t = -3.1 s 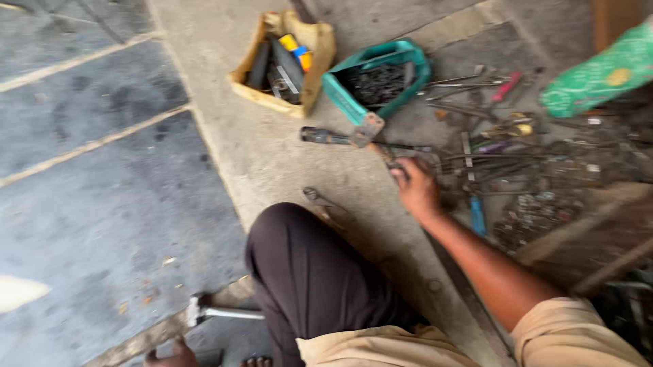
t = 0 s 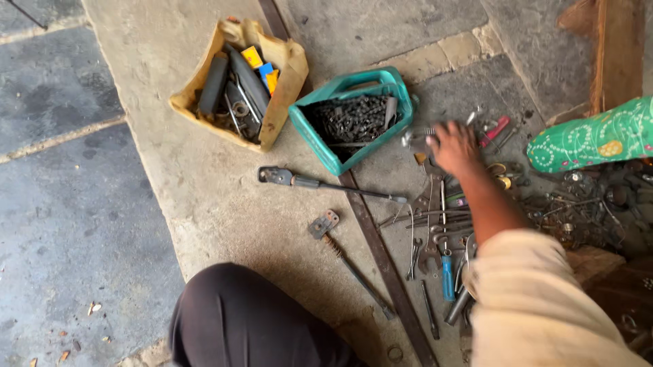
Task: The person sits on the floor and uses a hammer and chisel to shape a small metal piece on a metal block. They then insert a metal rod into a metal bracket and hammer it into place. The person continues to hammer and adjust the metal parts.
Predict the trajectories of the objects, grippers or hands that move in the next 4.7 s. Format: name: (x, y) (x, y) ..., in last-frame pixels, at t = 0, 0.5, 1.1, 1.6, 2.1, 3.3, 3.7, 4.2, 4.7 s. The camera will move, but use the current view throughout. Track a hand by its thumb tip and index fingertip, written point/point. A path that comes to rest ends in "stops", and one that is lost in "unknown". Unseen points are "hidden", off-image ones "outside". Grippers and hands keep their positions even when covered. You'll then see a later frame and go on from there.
rusty kickstand rod with spring and bracket: (347, 260) (347, 260) (347, 260) (347, 260) (347, 260) (282, 320) outside outside outside
flat metal files: hidden (169, 326) (370, 194) (437, 145) (456, 174) (447, 179) stops
bunch of spanners and small tools: (444, 141) (468, 221) (476, 218) (482, 217) (478, 228) (462, 206) stops
right hand: (424, 138)/(429, 120) (447, 217)/(447, 200) (454, 202)/(468, 178) (455, 194)/(485, 166) (454, 195)/(479, 174) (298, 332)/(299, 324) (351, 263)/(345, 251) (356, 205)/(359, 202) (335, 164)/(338, 157)

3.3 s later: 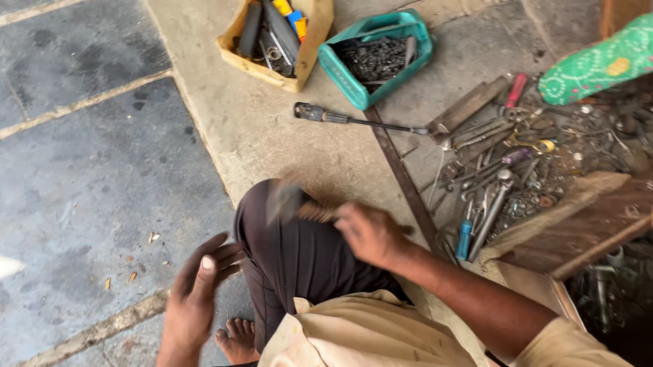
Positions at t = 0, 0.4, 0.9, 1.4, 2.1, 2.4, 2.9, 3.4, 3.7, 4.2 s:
rusty kickstand rod with spring and bracket: (329, 215) (260, 279) (110, 324) (152, 331) (50, 364) outside outside outside outside hidden
black kickstand rod with grey sleeve and bracket: (355, 120) (355, 120) (352, 119) (350, 117) (351, 160) (360, 183) (398, 278) outside outside outside
left hand: (212, 259)/(225, 244) (179, 259)/(214, 249) (35, 325)/(64, 296) (147, 305)/(148, 295) (65, 346)/(65, 342) outside outside outside outside outside
right hand: (343, 223)/(343, 216) (382, 175)/(377, 166) (383, 132)/(386, 128) (368, 85)/(370, 77) (370, 172)/(369, 162) (384, 193)/(390, 188) (413, 294)/(421, 296) outside outside (258, 286)/(264, 276)

